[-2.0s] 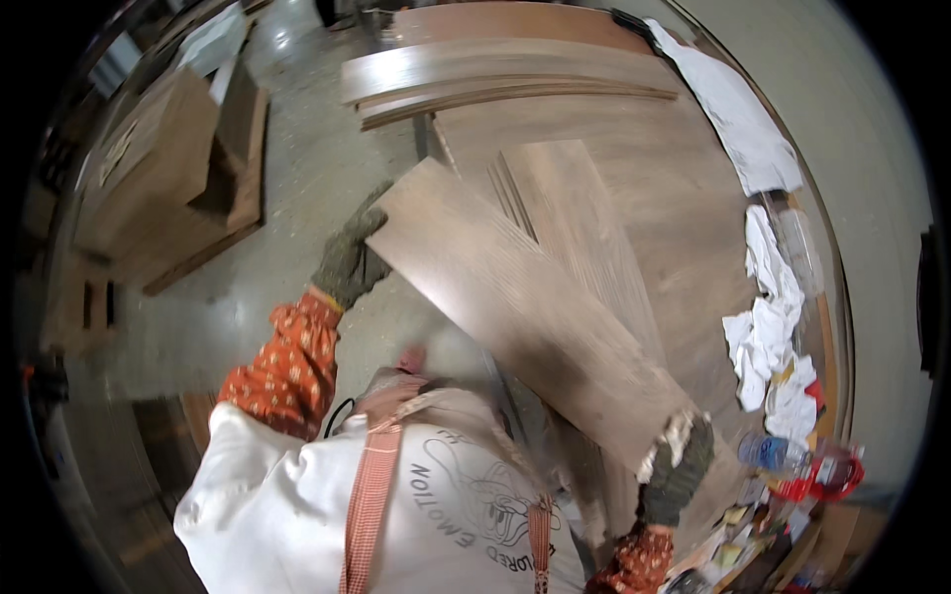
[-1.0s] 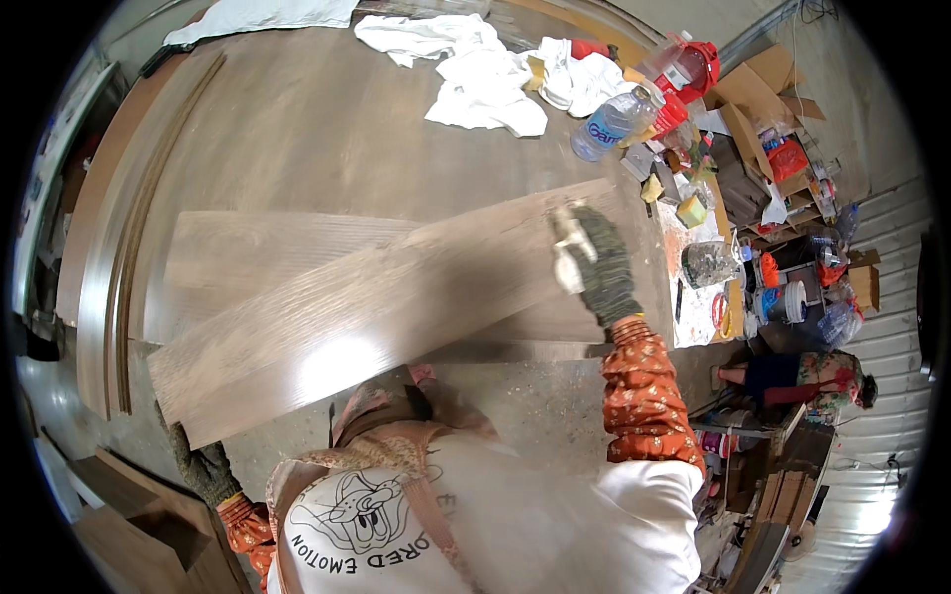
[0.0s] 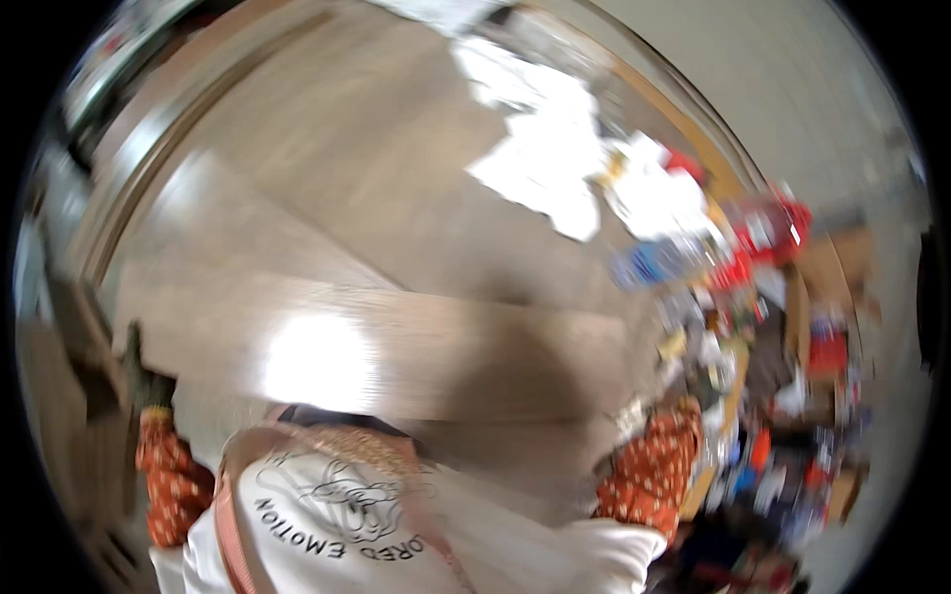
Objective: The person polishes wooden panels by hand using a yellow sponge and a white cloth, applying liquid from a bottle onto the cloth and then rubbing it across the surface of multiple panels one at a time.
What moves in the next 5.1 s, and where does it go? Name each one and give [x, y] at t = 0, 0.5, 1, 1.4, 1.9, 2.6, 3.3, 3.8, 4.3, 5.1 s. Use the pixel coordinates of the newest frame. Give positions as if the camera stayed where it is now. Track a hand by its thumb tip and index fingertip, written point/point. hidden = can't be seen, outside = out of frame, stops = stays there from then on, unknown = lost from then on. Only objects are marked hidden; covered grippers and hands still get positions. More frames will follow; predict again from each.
long wood-grain panel: [379, 353] [297, 343] [214, 318] [175, 313] [171, 316] [184, 318] [201, 325] [236, 332] [254, 360] [352, 345]
crumpled stained white cloth: [630, 419] hidden hidden hidden hidden hidden hidden hidden [643, 463] [643, 463]
yellow sponge: [710, 349] [660, 305] [503, 196] [68, 231] [81, 229] [77, 237] [64, 355] [72, 356] [216, 445] [446, 504]
left hand: [137, 332]/[152, 318] [140, 316]/[149, 308] [138, 326]/[150, 302] [144, 337]/[160, 303] [160, 356]/[176, 346] [170, 359]/[190, 349] [156, 345]/[176, 323] [140, 300]/[140, 271] [142, 347]/[142, 294] [187, 348]/[214, 307]
right hand: [654, 299]/[688, 295] [638, 283]/[668, 268] [532, 219]/[602, 176] [140, 199]/[164, 137] [140, 214]/[149, 163] [129, 217]/[138, 160] [126, 379]/[90, 340] [111, 376]/[94, 341] [278, 456]/[292, 434] [440, 472]/[492, 457]

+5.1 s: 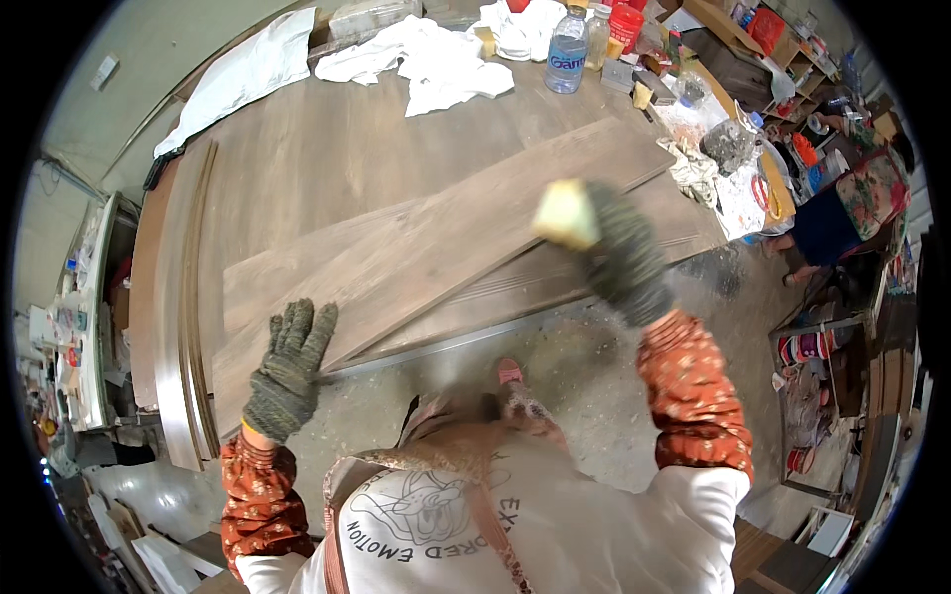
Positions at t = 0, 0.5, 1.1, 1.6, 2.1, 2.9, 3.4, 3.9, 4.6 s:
long wood-grain panel: [438, 245] [470, 227] [482, 265] [448, 277] [385, 279] [349, 296] [335, 302] [419, 263] [484, 242]
crumpled stained white cloth: [691, 169] [691, 169] [691, 169] [713, 157] [568, 221] [334, 304] [381, 301] [379, 288] [716, 231]
yellow sponge: [566, 214] [684, 144] [705, 107] [696, 123] stops
left hand: [329, 373]/[327, 308] [286, 363]/[318, 300] [290, 360]/[313, 301] [300, 346]/[307, 298] [325, 330]/[314, 285] [242, 346]/[221, 319] [239, 363]/[216, 323] [306, 318]/[291, 272] [305, 303]/[296, 266]
right hand: [559, 241]/[572, 193] [677, 162]/[709, 125] [701, 123]/[721, 94] [714, 152]/[723, 131] [590, 272]/[561, 231] [350, 354]/[315, 323] [412, 333]/[377, 305] [379, 324]/[340, 303] [717, 245]/[732, 219]

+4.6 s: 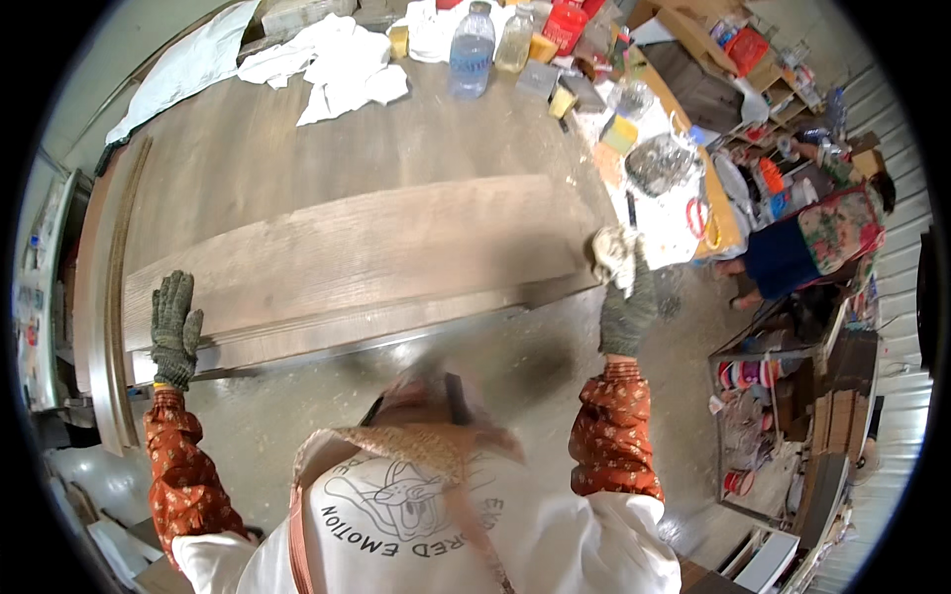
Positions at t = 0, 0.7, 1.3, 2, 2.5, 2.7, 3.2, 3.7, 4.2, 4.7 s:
long wood-grain panel: [364, 255] [364, 259] [364, 259] [364, 259] [370, 275] [354, 271] [371, 269] [371, 269] [382, 279] [396, 280]
crumpled stained white cloth: [615, 257] [640, 217] [593, 188] stops
yellow sponge: [620, 134] [620, 134] [617, 151] [611, 180] [577, 267] [480, 337] [587, 309] [586, 311] [621, 278] [593, 308]
left hand: [193, 313]/[186, 277] [363, 271]/[357, 231] [408, 233]/[380, 198] [413, 224]/[383, 188] [424, 234]/[400, 197] [424, 234]/[403, 194] [420, 236]/[405, 197] [415, 238]/[400, 204] [391, 297]/[364, 282] [509, 311]/[498, 302]
right hand: [618, 272]/[640, 244] [638, 238]/[664, 212] [594, 143]/[598, 98] [610, 199]/[603, 138] [568, 301]/[582, 231] [483, 332]/[464, 290] [577, 328]/[599, 277] [578, 324]/[593, 276] [607, 297]/[629, 250] [594, 319]/[572, 287]

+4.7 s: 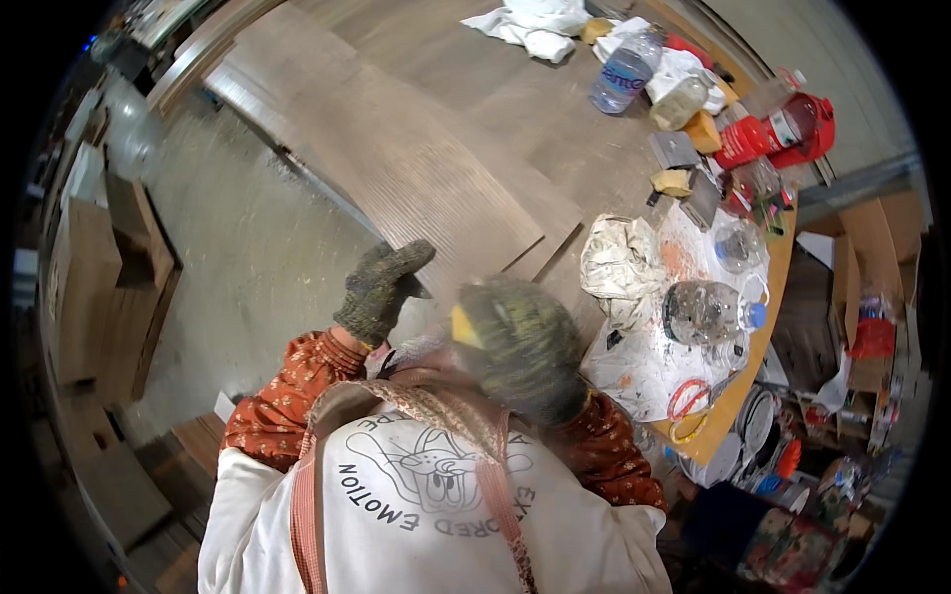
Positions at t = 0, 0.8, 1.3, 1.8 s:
long wood-grain panel: [379, 156] [284, 174] [246, 176] [247, 153]
yellow sponge: [467, 325] [287, 389] [257, 145] [181, 238]
left hand: [427, 266]/[429, 253] [251, 363]/[231, 341] [188, 315]/[179, 298] [149, 287]/[156, 278]
right hand: [468, 343]/[466, 284] [300, 394]/[257, 365] [268, 158]/[271, 112] [196, 249]/[181, 210]

